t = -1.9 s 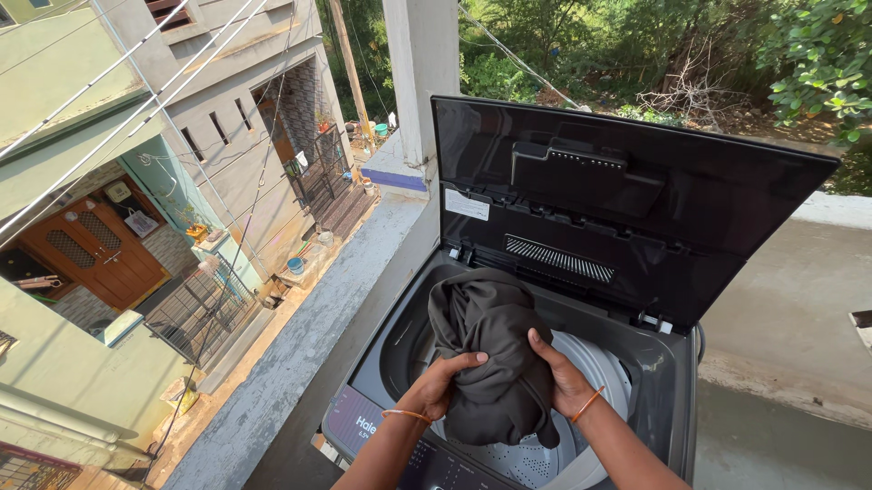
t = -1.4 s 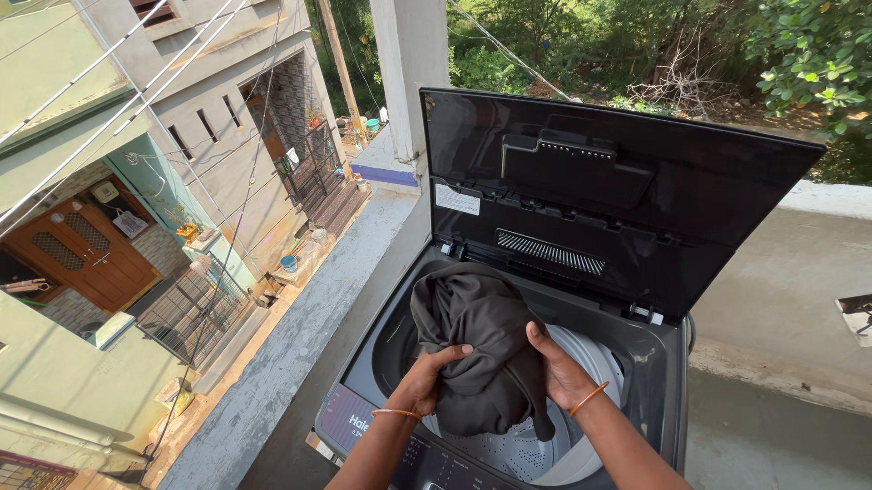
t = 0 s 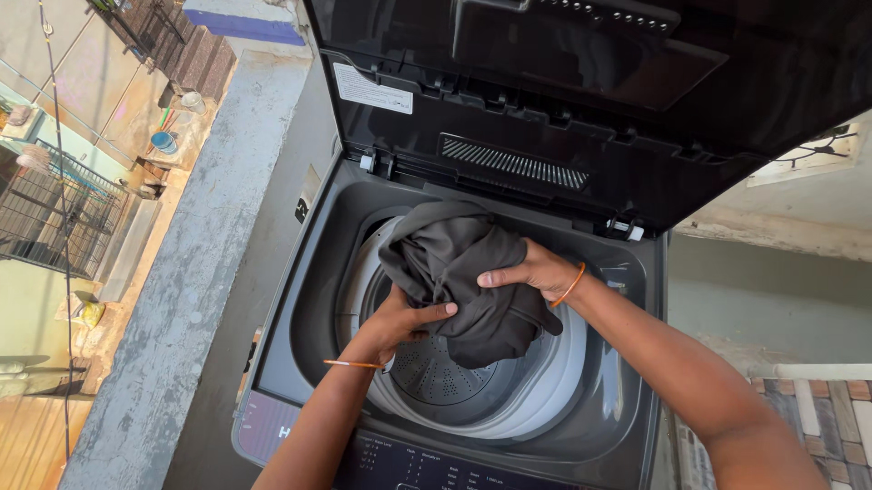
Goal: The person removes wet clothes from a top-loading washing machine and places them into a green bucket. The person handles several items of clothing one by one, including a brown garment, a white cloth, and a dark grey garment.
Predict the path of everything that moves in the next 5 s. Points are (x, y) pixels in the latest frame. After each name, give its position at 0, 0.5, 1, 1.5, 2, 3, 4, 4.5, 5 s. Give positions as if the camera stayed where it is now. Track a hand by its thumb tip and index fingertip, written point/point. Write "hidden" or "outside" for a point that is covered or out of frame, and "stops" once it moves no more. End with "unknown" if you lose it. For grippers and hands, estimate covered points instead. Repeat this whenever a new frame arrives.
dark grey garment: (467, 282) (450, 294) (436, 286) (452, 302) (459, 311) (472, 327) (510, 335) (520, 345) (535, 350)
left hand: (455, 311)/(416, 272) (466, 309)/(449, 281) (444, 299)/(432, 271) (457, 311)/(448, 282) (459, 321)/(454, 291) (463, 332)/(466, 300) (503, 338)/(508, 306) (518, 349)/(516, 307) (530, 345)/(518, 306)
right hand: (486, 284)/(474, 252) (464, 296)/(447, 268) (462, 292)/(450, 262) (473, 303)/(466, 280) (473, 316)/(463, 292) (481, 325)/(474, 294) (526, 332)/(513, 292) (538, 339)/(525, 305) (558, 349)/(544, 309)

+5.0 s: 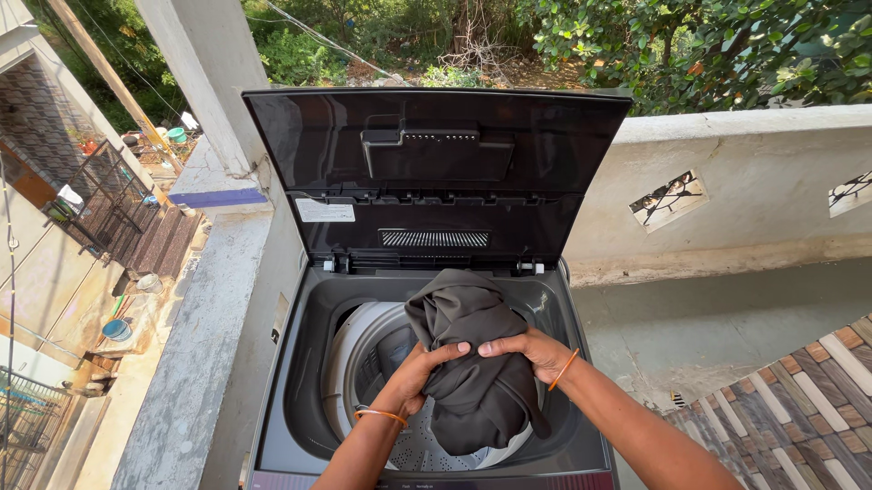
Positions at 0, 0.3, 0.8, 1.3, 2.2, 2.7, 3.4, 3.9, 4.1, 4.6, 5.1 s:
dark grey garment: (474, 361) (485, 359) (500, 359) (508, 360) (563, 367) (610, 379) (733, 456) outside outside outside outside
left hand: (463, 347)/(456, 335) (475, 342)/(468, 335) (485, 334)/(476, 335) (497, 330)/(495, 333) (560, 336)/(556, 337) (614, 345)/(607, 351) (760, 424)/(734, 423) outside outside outside outside
right hand: (487, 351)/(476, 333) (499, 349)/(487, 329) (513, 344)/(501, 331) (524, 337)/(510, 331) (586, 345)/(566, 336) (639, 360)/(615, 348) (777, 448)/(739, 429) outside outside outside outside

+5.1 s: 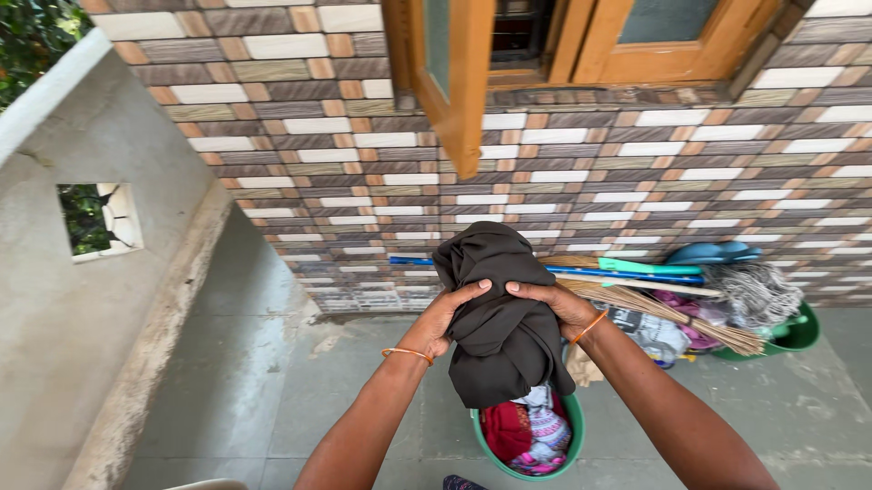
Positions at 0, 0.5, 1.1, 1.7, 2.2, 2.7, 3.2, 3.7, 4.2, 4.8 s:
dark grey garment: (497, 313) (678, 292) (654, 278) (592, 290) (558, 335) (535, 367) (541, 396) (536, 410) (520, 427) (537, 441)
left hand: (485, 285)/(486, 284) (619, 279)/(613, 285) (614, 284)/(612, 293) (583, 319)/(586, 315) (550, 372)/(553, 360) (520, 397)/(524, 399) (522, 412)/(526, 421) (528, 415)/(530, 420) (523, 428)/(526, 420) (545, 451)/(535, 445)
right hand: (513, 286)/(498, 281) (644, 282)/(621, 276) (639, 292)/(623, 289) (604, 333)/(599, 325) (569, 385)/(567, 369) (539, 410)/(538, 402) (539, 422)/(537, 419) (540, 425)/(540, 421) (531, 431)/(532, 433) (534, 456)/(554, 421)

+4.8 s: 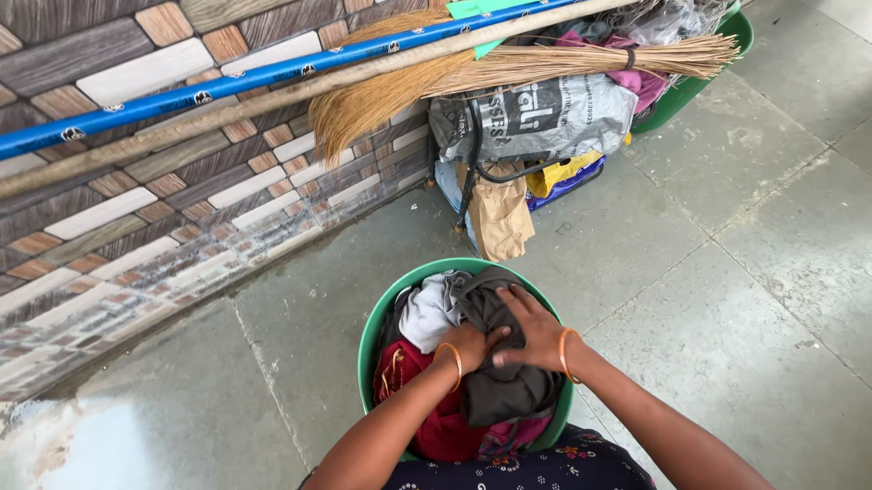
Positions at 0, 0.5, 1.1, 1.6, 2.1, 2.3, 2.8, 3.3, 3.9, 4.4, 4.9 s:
dark grey garment: (507, 347) (505, 356) (501, 340) (496, 349) (495, 349) (499, 347) (496, 351) (502, 327) stops
left hand: (502, 337)/(483, 335) (478, 347)/(470, 294) (486, 365)/(465, 291) (482, 363)/(460, 289) (484, 379)/(466, 302) (489, 382)/(467, 300) (485, 384)/(465, 302) (462, 371)/(453, 300) (478, 331)/(466, 274) (472, 266)/(455, 208) (475, 162)/(429, 68)
right hand: (498, 363)/(503, 287) (499, 392)/(478, 301) (496, 384)/(477, 299) (493, 383)/(474, 313) (524, 395)/(474, 327) (526, 397)/(476, 328) (522, 398)/(473, 330) (523, 398)/(472, 326) (526, 345)/(501, 290) (511, 294)/(488, 242) (558, 152)/(514, 31)

